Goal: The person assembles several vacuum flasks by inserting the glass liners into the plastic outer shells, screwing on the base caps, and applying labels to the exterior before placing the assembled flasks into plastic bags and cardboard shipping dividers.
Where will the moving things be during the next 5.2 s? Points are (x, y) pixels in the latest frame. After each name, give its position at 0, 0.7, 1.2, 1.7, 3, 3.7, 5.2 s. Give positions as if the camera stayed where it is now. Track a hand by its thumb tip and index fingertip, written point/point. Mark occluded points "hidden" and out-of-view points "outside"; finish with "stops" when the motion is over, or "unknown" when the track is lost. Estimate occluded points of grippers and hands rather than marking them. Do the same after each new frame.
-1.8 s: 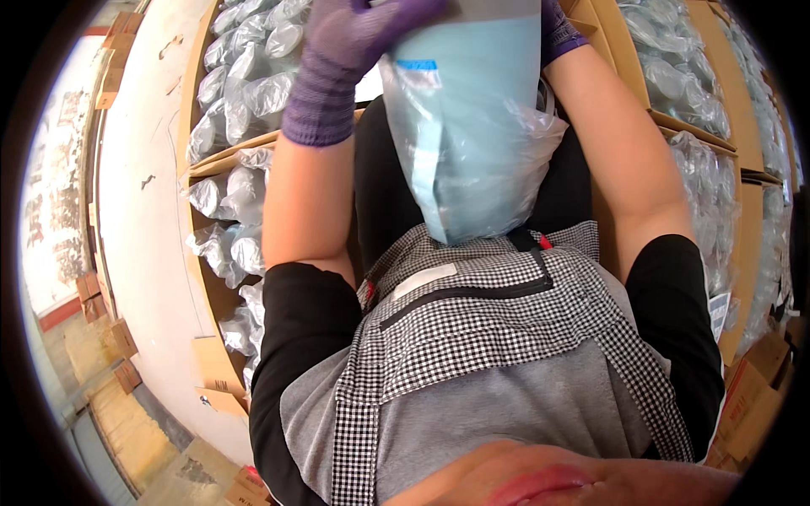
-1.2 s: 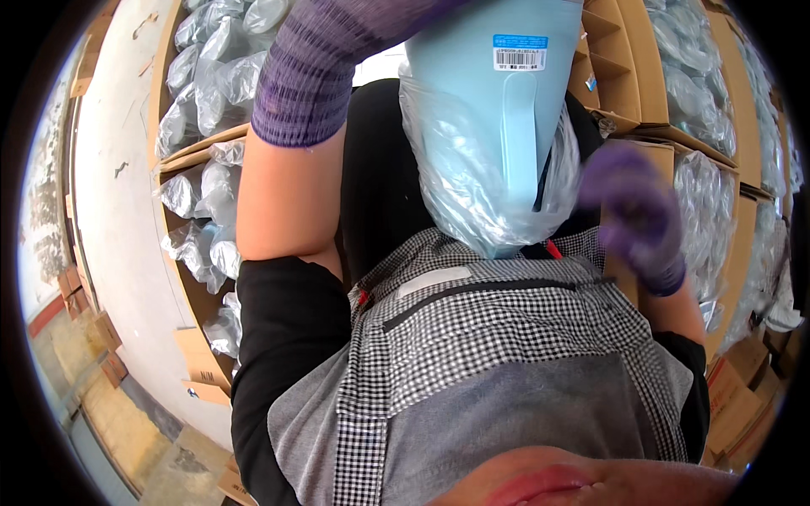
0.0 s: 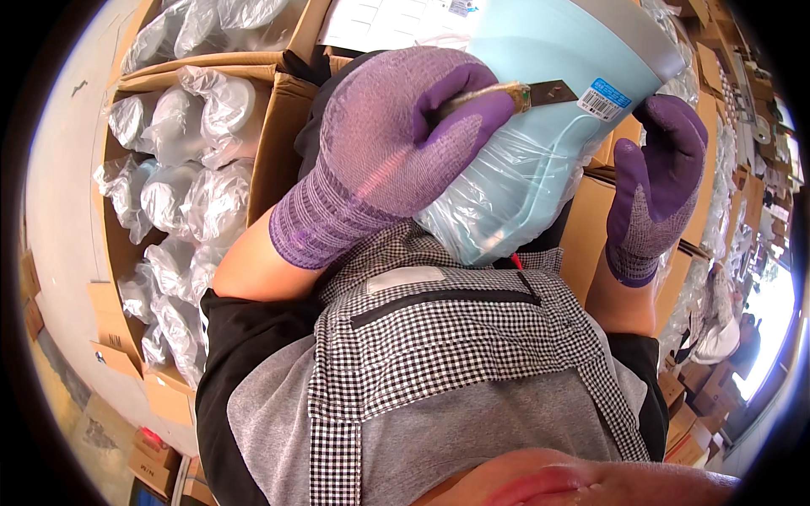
light blue flask shell with grey rim: (551, 114) (551, 108) (549, 114) (546, 116) (540, 119) (555, 117) (569, 101)
clear plastic bag: (500, 196) (505, 182) (505, 185) (503, 187) (498, 176) (501, 179) (530, 178)
scraper knife with wrapped handle: (509, 97) (525, 70) (535, 81) (527, 88) hidden hidden hidden
blue and white barcode sticker: (604, 99) (602, 87) (601, 88) (601, 92) (623, 107) (642, 112) hidden
left hand: (489, 117)/(486, 93) (502, 84)/(499, 79) (508, 91)/(506, 84) (504, 99)/(506, 91) outside outside outside
right hand: (613, 137)/(656, 99) (612, 135)/(652, 83) (630, 80)/(658, 24) (632, 77)/(657, 30) (654, 101)/(632, 70) (666, 135)/(661, 116) unknown

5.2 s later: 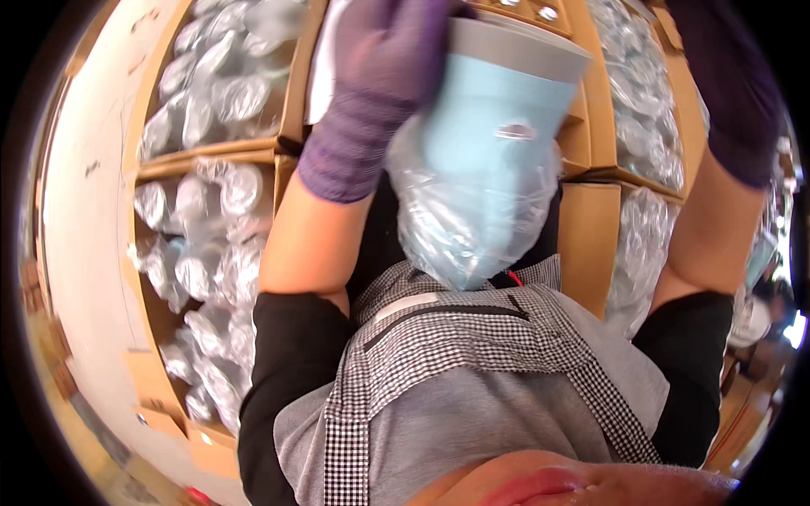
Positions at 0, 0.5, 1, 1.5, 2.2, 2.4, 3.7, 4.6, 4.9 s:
light blue flask shell with grey rim: (491, 139) (492, 103) (492, 97) (493, 106) (492, 105) (497, 108) (496, 94) (471, 98) (478, 100)
clear plastic bag: (473, 215) (482, 183) (479, 170) (478, 179) (471, 179) (477, 182) (474, 153) (443, 166) (448, 172)
scraper knife with wrapped handle: hidden outside (417, 1) (428, 19) (429, 14) (434, 17) (451, 26) hidden hidden
left hand: outside outside outside outside/(413, 4) (397, 0)/(426, 5) (426, 2)/(434, 5) outside outside outside

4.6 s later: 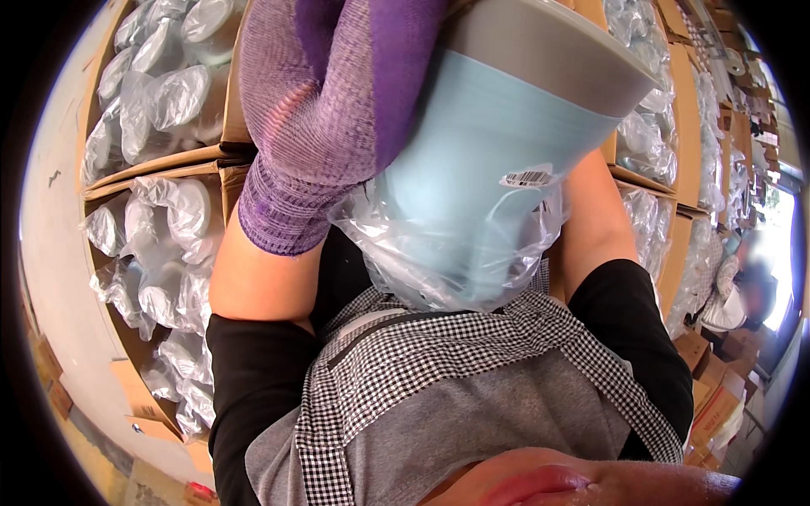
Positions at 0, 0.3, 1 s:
light blue flask shell with grey rim: (500, 139) (508, 139) (517, 141)
clear plastic bag: (449, 256) (454, 257) (482, 254)
right hand: (538, 67)/(550, 72) (536, 65)/(550, 67) (557, 85)/(559, 86)

